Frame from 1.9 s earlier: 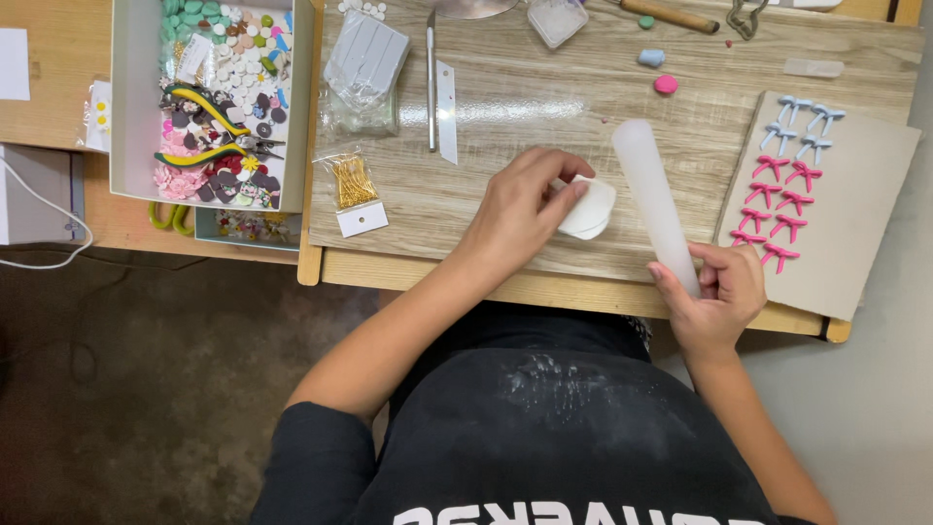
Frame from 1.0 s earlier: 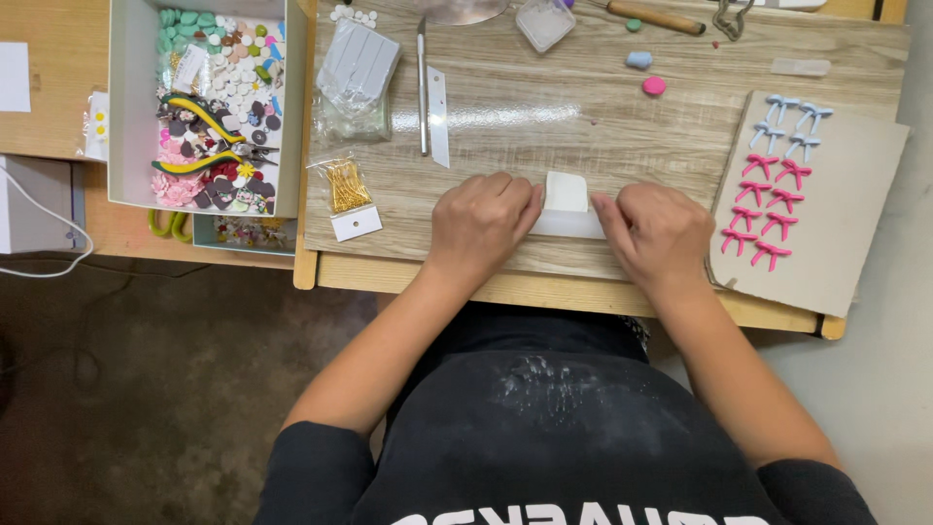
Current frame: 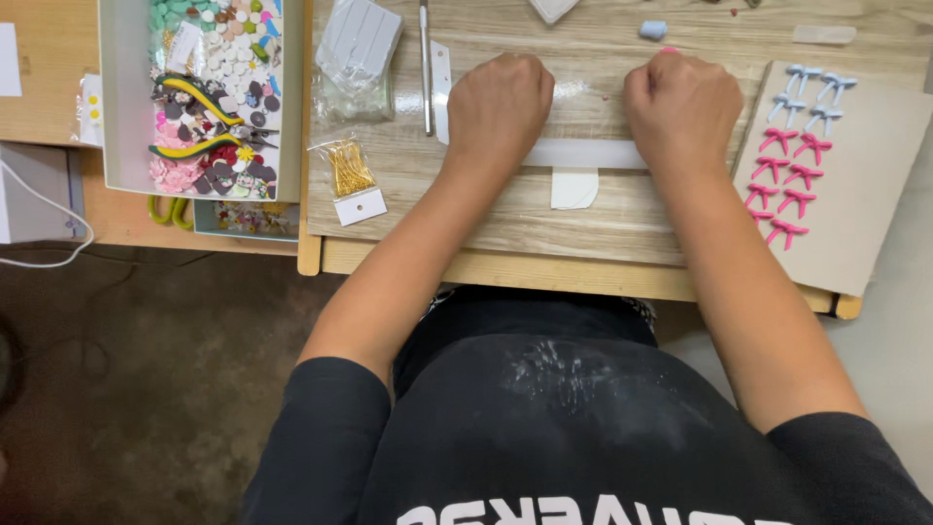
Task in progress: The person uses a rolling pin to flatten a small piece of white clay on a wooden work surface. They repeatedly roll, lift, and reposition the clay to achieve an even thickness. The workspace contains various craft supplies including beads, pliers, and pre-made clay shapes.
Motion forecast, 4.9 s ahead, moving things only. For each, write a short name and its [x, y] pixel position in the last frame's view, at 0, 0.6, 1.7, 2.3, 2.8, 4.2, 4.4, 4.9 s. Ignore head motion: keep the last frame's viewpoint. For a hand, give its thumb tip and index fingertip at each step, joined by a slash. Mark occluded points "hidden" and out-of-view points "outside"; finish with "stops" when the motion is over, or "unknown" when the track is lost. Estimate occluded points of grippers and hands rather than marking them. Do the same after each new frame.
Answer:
translucent white rolling pin: [583, 153] [585, 179] [583, 152] [586, 147] [586, 157] [582, 145] [578, 143] [577, 163]
left hand: [533, 71]/[520, 102] [548, 132]/[530, 156] [537, 76]/[527, 104] [552, 75]/[534, 105] [552, 102]/[533, 129] [551, 74]/[530, 104] [539, 69]/[520, 97] [545, 96]/[518, 120]
right hand: [652, 72]/[663, 100] [640, 128]/[657, 162] [636, 71]/[655, 104] [638, 72]/[655, 102] [638, 96]/[656, 126] [622, 68]/[644, 108] [595, 151]/[619, 127] [624, 176]/[624, 140]

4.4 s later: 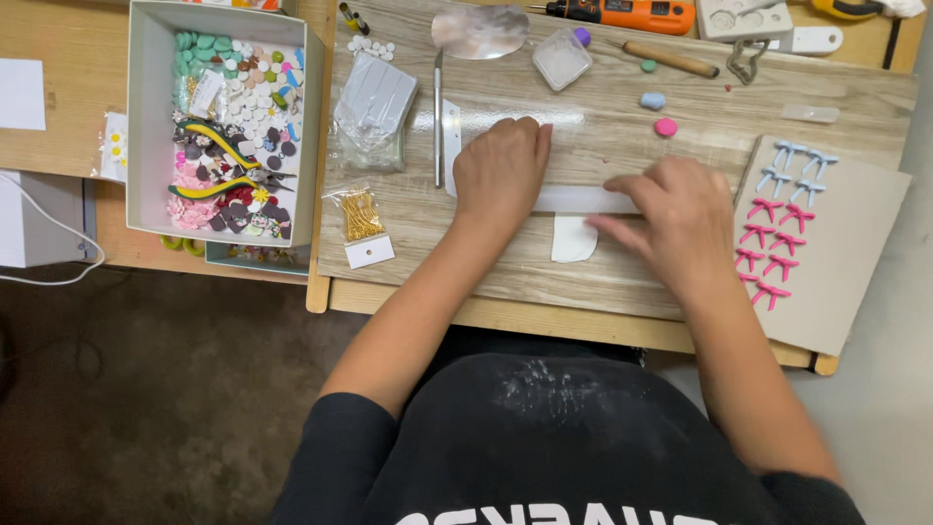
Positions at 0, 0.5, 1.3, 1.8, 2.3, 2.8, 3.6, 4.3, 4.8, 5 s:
translucent white rolling pin: [580, 200] [578, 220] [575, 221] [573, 235] [574, 247] [572, 255] [578, 221] [576, 244] [576, 254] [572, 265]
left hand: [546, 129]/[527, 152] [551, 158]/[525, 178] [548, 120]/[525, 142] [548, 160]/[531, 180] [548, 184]/[533, 208] [552, 207]/[534, 229] [545, 138]/[531, 167] [565, 184]/[544, 205] [566, 212]/[541, 233] [567, 231]/[539, 249]
right hand: [596, 208]/[620, 187] [623, 236]/[624, 200] [617, 117]/[644, 140] [615, 167]/[633, 192] [614, 201]/[635, 226] [612, 225]/[632, 250] [632, 142]/[638, 163] [627, 192]/[647, 220] [620, 224]/[642, 252] [601, 242]/[616, 248]

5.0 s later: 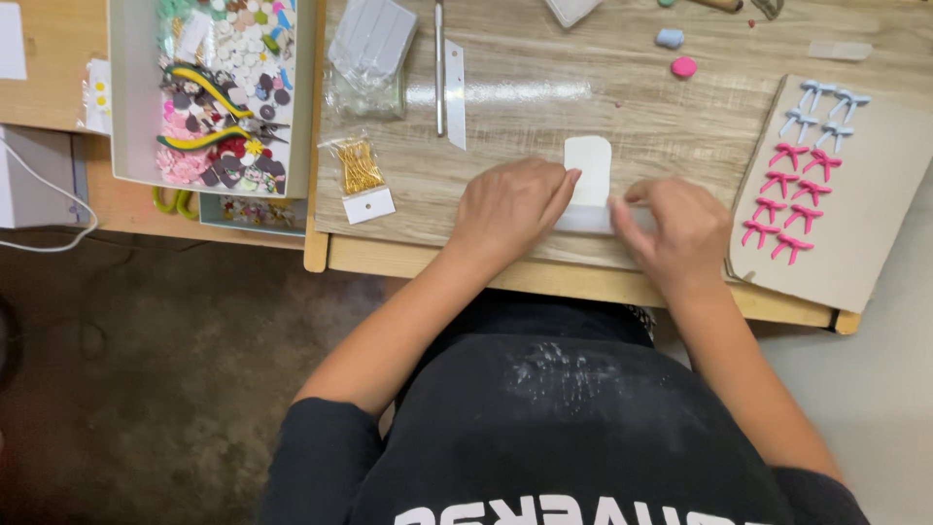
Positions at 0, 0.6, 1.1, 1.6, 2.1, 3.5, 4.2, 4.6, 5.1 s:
translucent white rolling pin: [583, 219] [586, 272] [582, 301] [582, 303] [568, 273] [559, 170] [565, 209] [574, 163] [580, 159]
flat piece of white clay: [588, 176] [587, 183] [607, 209] [656, 243] [562, 187] [562, 187] [568, 200] [586, 191] [583, 175]
left hand: [578, 179]/[549, 202] [569, 156]/[564, 153] [588, 213]/[578, 210] [659, 235]/[659, 220] [524, 164]/[523, 137] [514, 73]/[500, 115] [521, 174]/[497, 191] [479, 131]/[510, 112] [545, 160]/[557, 156]
right hand: [613, 195]/[629, 203] [621, 277]/[643, 255] [621, 301]/[643, 280] [618, 304]/[642, 283] [601, 277]/[624, 253] [619, 109]/[642, 137] [596, 231]/[624, 193] [644, 219]/[608, 235] [642, 203]/[600, 242]

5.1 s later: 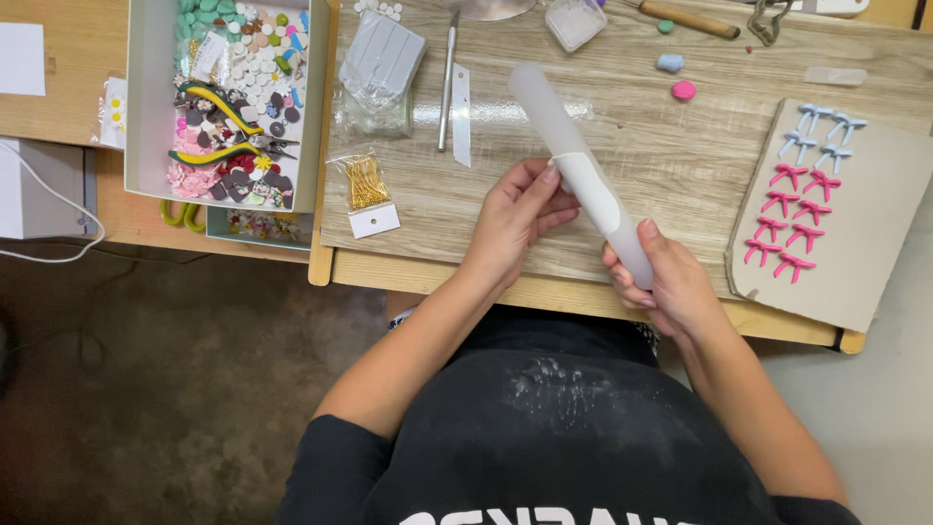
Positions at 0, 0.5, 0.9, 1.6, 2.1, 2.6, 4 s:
translucent white rolling pin: [585, 175] [597, 167] [671, 131] [676, 138] [670, 145] [659, 152] [574, 230]
flat piece of white clay: [588, 191] [580, 191] [583, 182] [574, 192] [600, 226] [571, 213] [569, 210]
left hand: [551, 175]/[562, 172] [545, 195]/[546, 187] [553, 185]/[555, 173] [568, 200]/[559, 161] [587, 227]/[605, 199] [595, 288]/[609, 210] [530, 181]/[509, 207]
right hand: [646, 218]/[605, 257] [656, 231]/[616, 246] [702, 219]/[681, 227] [710, 223]/[698, 235] [705, 226]/[695, 234] [695, 228]/[689, 231] [639, 178]/[653, 228]

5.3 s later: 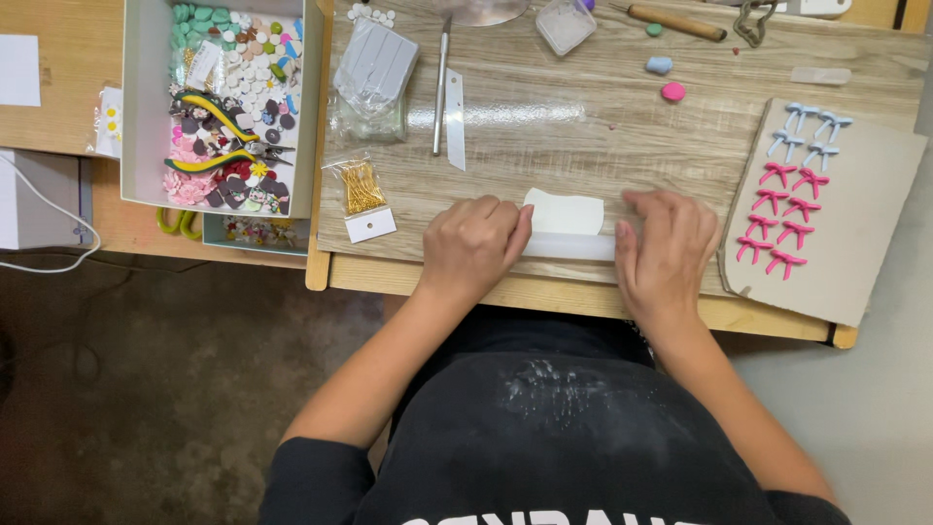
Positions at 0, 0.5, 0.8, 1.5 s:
translucent white rolling pin: [566, 246] [561, 274] [559, 277] [551, 278]
flat piece of white clay: [563, 214] [564, 217] [566, 219] [630, 233]
left hand: [523, 217]/[503, 237] [526, 204]/[532, 185] [534, 205]/[530, 197] [628, 232]/[634, 217]
right hand: [619, 225]/[630, 198] [580, 290]/[598, 254] [580, 290]/[600, 257] [581, 288]/[607, 259]

